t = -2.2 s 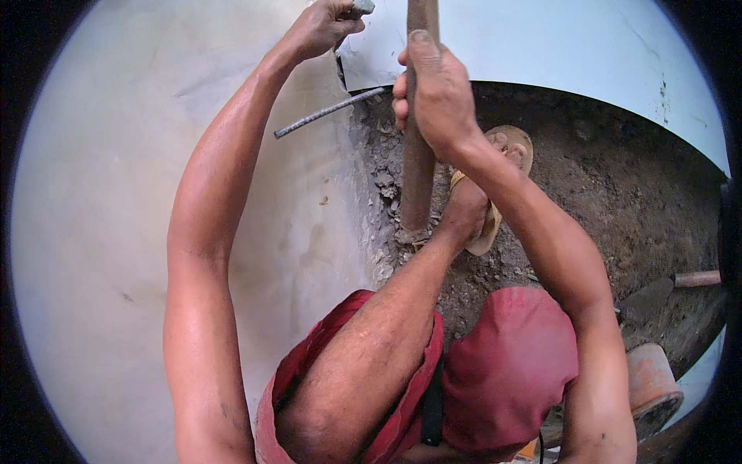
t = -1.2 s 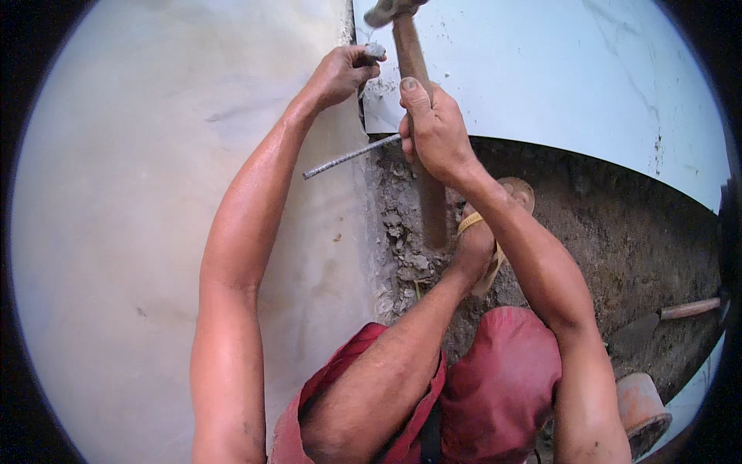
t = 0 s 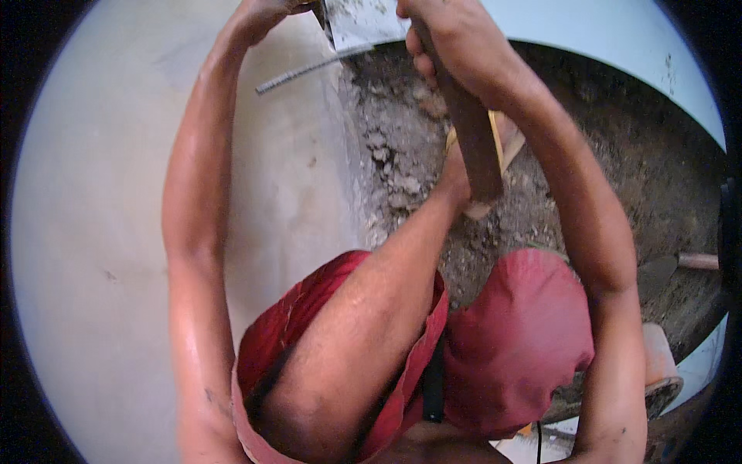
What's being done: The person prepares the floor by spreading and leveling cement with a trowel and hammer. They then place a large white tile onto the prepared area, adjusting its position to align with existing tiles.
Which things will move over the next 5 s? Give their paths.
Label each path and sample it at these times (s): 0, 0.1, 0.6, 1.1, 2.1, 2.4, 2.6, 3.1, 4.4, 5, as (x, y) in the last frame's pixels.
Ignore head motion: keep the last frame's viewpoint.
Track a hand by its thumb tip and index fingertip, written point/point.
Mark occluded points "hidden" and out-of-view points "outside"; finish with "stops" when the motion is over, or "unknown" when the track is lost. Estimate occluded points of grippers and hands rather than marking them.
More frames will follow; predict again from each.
wooden-handled metal hammer: (443, 72) (459, 84) (441, 111) (415, 97) (414, 79) (423, 93) (482, 117) (533, 164) (431, 168) (415, 165)
steel chisel: (319, 12) (335, 31) (340, 39) (335, 43) (328, 19) (302, 5) (261, 0) (413, 103) (380, 72) (375, 73)
left hand: outside (344, 11)/(347, 8) (347, 24)/(348, 22) (339, 25)/(340, 20) (333, 19)/(332, 17) outside (265, 1)/outside (407, 100)/(425, 88) (382, 68)/(388, 52) (378, 68)/(384, 53)
right hand: outside/(401, 25) outside/(420, 33) outside/(409, 43) (390, 2)/(376, 9) (354, 15)/(356, 20) (374, 13)/(377, 25) (423, 28)/(424, 40) (504, 195)/(514, 182) (399, 168)/(404, 170) (396, 168)/(400, 168)

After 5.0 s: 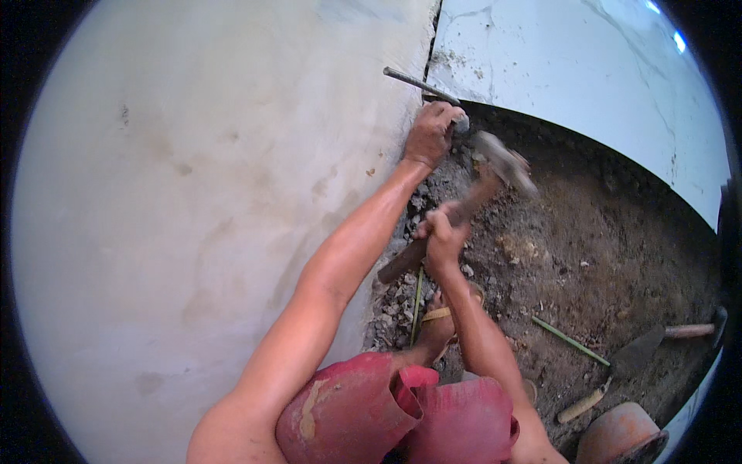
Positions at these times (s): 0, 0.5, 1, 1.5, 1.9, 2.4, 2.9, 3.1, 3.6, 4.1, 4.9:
wooden-handled metal hammer: (452, 218) (443, 226) (503, 234) (611, 360) (620, 336) stops
steel chisel: (452, 123) (443, 127) (459, 137) (614, 315) (614, 315) hidden hidden hidden hidden hidden hidden
large white marble-pattern tile with brown back: (559, 56) (559, 56) (559, 56) (559, 56) (559, 56) (559, 56) (550, 56) (548, 53) (547, 55) (554, 50) (610, 33)
left hand: (448, 124)/(460, 112) (443, 125)/(452, 115) (476, 137)/(469, 137) (602, 302)/(607, 281) (542, 120)/(530, 97) (468, 121)/(471, 127) (504, 141)/(513, 152) (509, 135)/(520, 148) (511, 125)/(524, 141) (513, 121)/(524, 137) (499, 109)/(529, 127)
right hand: (438, 213)/(441, 214) (416, 218)/(420, 221) (495, 243)/(510, 230) (596, 373)/(622, 367) (672, 295)/(679, 277) (670, 83)/(668, 78) outside outside outside unknown

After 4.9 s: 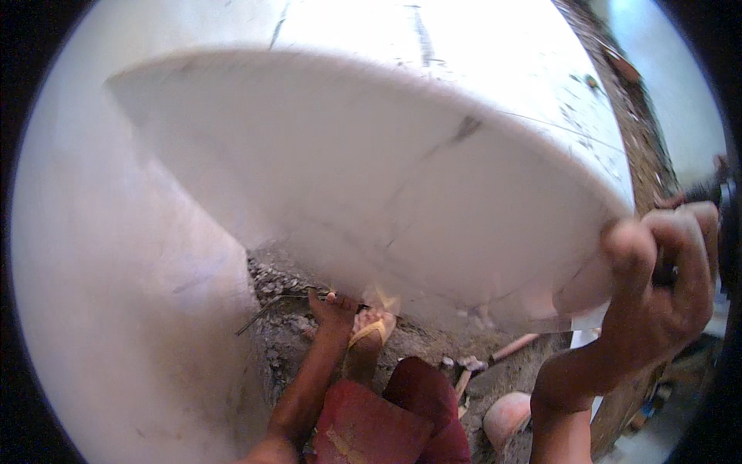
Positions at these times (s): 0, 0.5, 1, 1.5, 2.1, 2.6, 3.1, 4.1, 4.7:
large white marble-pattern tile with brown back: (388, 197) outside outside outside outside outside outside outside outside
left hand: (307, 287)/(333, 284) (329, 374)/(358, 369) outside outside outside unknown

